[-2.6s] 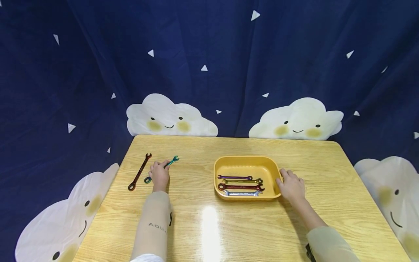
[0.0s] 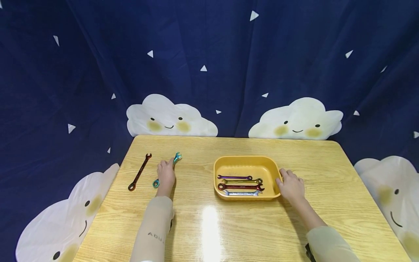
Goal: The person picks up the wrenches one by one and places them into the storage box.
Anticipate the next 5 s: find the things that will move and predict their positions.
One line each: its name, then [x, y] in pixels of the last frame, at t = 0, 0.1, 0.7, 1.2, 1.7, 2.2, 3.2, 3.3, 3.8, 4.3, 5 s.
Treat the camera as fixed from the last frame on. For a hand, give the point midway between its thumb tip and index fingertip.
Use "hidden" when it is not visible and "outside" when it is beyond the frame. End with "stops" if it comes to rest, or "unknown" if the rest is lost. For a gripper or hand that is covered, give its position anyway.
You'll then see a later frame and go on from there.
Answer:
teal-green combination wrench: [168, 170] [168, 169] [177, 164] [184, 161] [192, 159] [199, 158] [215, 157] [217, 157] [226, 157] [231, 160] [236, 163]
left hand: [174, 163] [175, 162] [185, 156] [193, 153] [201, 152] [209, 151] [224, 153] [225, 153] [234, 154] [240, 157] [247, 162]

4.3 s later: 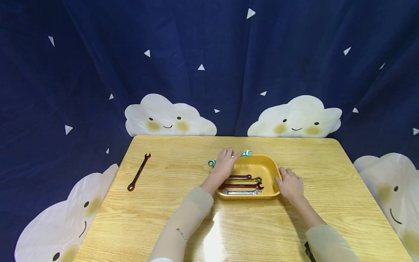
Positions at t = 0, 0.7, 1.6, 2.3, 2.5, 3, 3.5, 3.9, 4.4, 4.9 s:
teal-green combination wrench: [230, 159] [235, 162] [238, 169] [237, 172] stops
left hand: [239, 156] [246, 161] [249, 167] [247, 170] stops

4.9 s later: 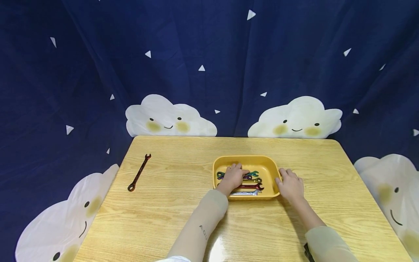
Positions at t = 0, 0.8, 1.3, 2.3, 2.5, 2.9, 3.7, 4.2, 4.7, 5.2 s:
left hand: [249, 172] [251, 177] [248, 173] [226, 162] [219, 160] [205, 156] [180, 156] [170, 157] [160, 162] [153, 164]

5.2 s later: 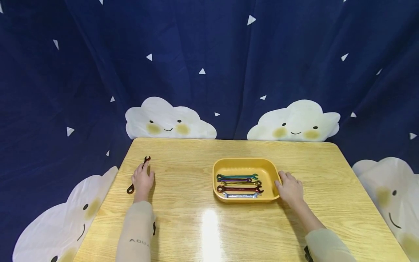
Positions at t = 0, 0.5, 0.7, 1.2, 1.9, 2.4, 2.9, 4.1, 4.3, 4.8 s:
dark red-orange combination wrench: [139, 175] [139, 175] [139, 175] [139, 174] [139, 175] [140, 176] [141, 176] [144, 178] [145, 178] [149, 177]
left hand: [152, 166] [149, 168] [149, 169] [147, 170] [143, 172] [144, 174] [144, 173] [147, 172] [148, 172] [153, 170]

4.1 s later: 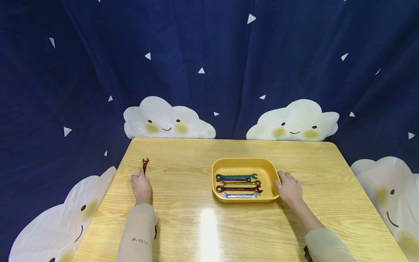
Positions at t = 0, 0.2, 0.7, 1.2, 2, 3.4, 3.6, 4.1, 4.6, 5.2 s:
dark red-orange combination wrench: [143, 178] [143, 178] [147, 177] [156, 171] [170, 163] [197, 159] [201, 160] [210, 160] [218, 160] [228, 162]
left hand: [146, 172] [147, 172] [152, 170] [161, 164] [176, 158] [205, 156] [209, 157] [218, 157] [226, 158] [236, 161]

